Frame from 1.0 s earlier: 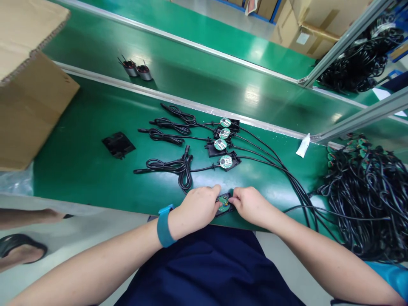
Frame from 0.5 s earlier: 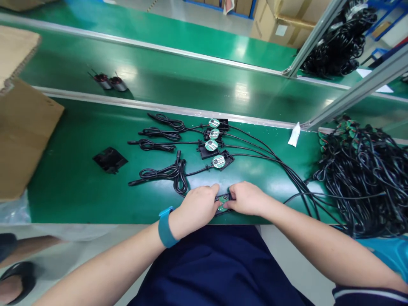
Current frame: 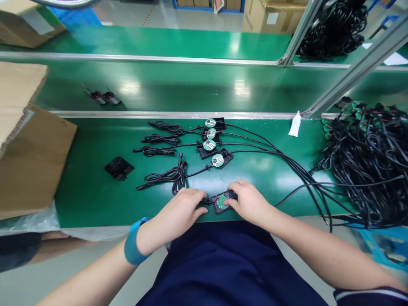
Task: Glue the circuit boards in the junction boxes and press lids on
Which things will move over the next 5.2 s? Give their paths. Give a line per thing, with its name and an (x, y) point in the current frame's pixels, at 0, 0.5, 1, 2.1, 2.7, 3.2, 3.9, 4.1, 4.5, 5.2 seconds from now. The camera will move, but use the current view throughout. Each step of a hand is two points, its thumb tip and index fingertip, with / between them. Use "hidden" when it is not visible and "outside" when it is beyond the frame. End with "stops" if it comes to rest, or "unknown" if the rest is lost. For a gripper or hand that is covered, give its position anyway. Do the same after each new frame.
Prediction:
left hand: (207, 207)/(208, 199) (206, 200)/(204, 210) (209, 199)/(208, 205) (212, 197)/(208, 204) (211, 198)/(204, 206) (211, 176)/(208, 171) (207, 162)/(207, 166) (212, 162)/(208, 169) (219, 165)/(210, 170) (217, 167)/(211, 162)
right hand: (226, 202)/(226, 190) (226, 200)/(225, 191) (220, 197)/(227, 193) (218, 199)/(226, 194) (216, 195)/(225, 187) (238, 162)/(234, 158) (229, 166)/(227, 165) (228, 168)/(226, 167) (229, 168)/(230, 172) (231, 169)/(231, 171)

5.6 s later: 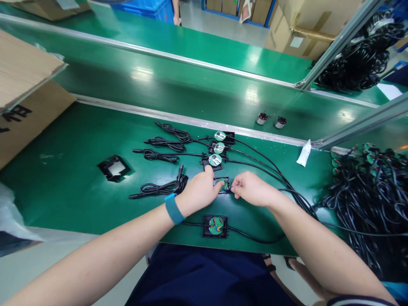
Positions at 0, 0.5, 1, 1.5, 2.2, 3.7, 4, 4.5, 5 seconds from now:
left hand: (220, 182)/(213, 177) (218, 184)/(213, 178) (217, 183)/(214, 177) (217, 183)/(214, 177) (209, 192)/(206, 184) (205, 188)/(214, 186) (206, 192)/(217, 186) (204, 194)/(214, 186) (196, 162)/(207, 154)
right hand: (237, 192)/(234, 196) (232, 186)/(227, 189) (233, 186)/(227, 184) (233, 187)/(229, 186) (226, 183)/(225, 178) (226, 184)/(225, 180) (225, 185)/(225, 177) (213, 203)/(214, 185) (233, 168)/(230, 164)

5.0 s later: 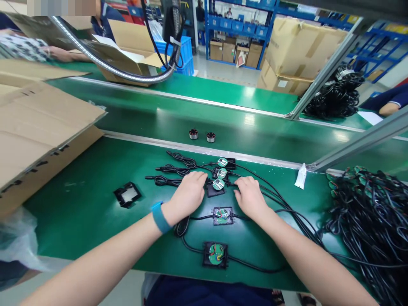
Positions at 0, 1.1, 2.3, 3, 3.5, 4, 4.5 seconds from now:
black junction box with wired circuit board: (216, 188) (218, 190) (218, 192) (220, 195) stops
left hand: (201, 188)/(211, 180) (214, 187)/(207, 192) (215, 192)/(212, 188) (217, 194)/(214, 190) stops
right hand: (234, 192)/(232, 188) (228, 196)/(227, 200) (226, 197)/(226, 197) (227, 191)/(230, 199) (225, 193)/(230, 197) (222, 199)/(230, 198) (222, 198)/(228, 193)

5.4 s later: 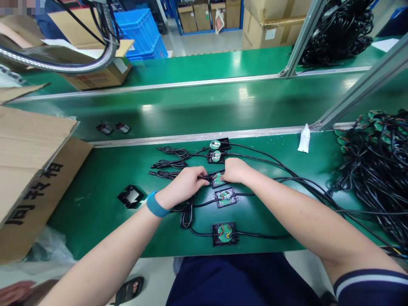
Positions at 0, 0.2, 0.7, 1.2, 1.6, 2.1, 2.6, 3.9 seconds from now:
left hand: (209, 180)/(206, 181) (211, 178)/(204, 186) (210, 182)/(209, 186) (209, 182)/(209, 185) (206, 184)/(207, 190) (222, 185)/(209, 185) (220, 190)/(210, 191) (210, 173)/(207, 159)
right hand: (221, 181)/(225, 172) (221, 181)/(225, 172) (221, 181)/(225, 173) (221, 183)/(225, 174) (220, 181)/(225, 173) (220, 182)/(226, 172) (223, 187)/(229, 179) (227, 161)/(223, 158)

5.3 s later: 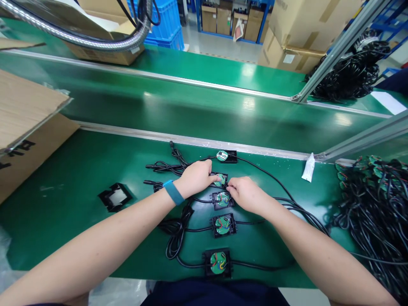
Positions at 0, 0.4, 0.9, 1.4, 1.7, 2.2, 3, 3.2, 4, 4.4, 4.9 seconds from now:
left hand: (220, 178)/(211, 174) (218, 179)/(212, 175) (218, 180)/(213, 175) (216, 181)/(214, 177) (215, 182)/(214, 177) (215, 183)/(215, 176) (215, 181)/(215, 175) (213, 183)/(211, 175) (202, 181)/(200, 188) (206, 183)/(203, 189) (205, 183)/(204, 187)
right hand: (228, 187)/(230, 194) (232, 187)/(230, 189) (232, 189)/(231, 192) (231, 181)/(230, 187) (232, 180)/(230, 186) (233, 180)/(233, 187) (219, 185)/(228, 180) (218, 186)/(227, 177) (218, 188)/(225, 174) stops

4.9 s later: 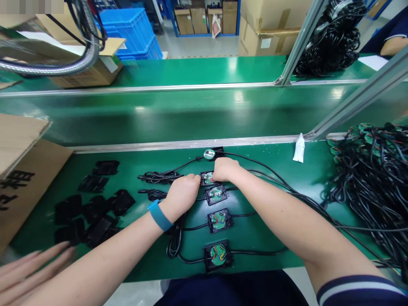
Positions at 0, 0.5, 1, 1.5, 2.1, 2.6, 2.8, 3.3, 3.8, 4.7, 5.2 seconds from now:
black junction box with wired circuit board: (208, 178) (208, 178) (210, 179) (208, 179) (208, 181) (211, 184) stops
left hand: (196, 182)/(196, 186) (196, 181)/(195, 186) (206, 181)/(199, 183) (208, 188)/(198, 185) (206, 181)/(199, 184) unknown
right hand: (212, 183)/(215, 172) (210, 182)/(213, 171) (212, 182)/(213, 170) (208, 183)/(213, 171) (203, 182)/(216, 169) (206, 189)/(218, 172) (208, 182)/(220, 174) (227, 154)/(223, 154) (225, 157)/(225, 163) (226, 159)/(226, 162) (229, 155)/(228, 159)

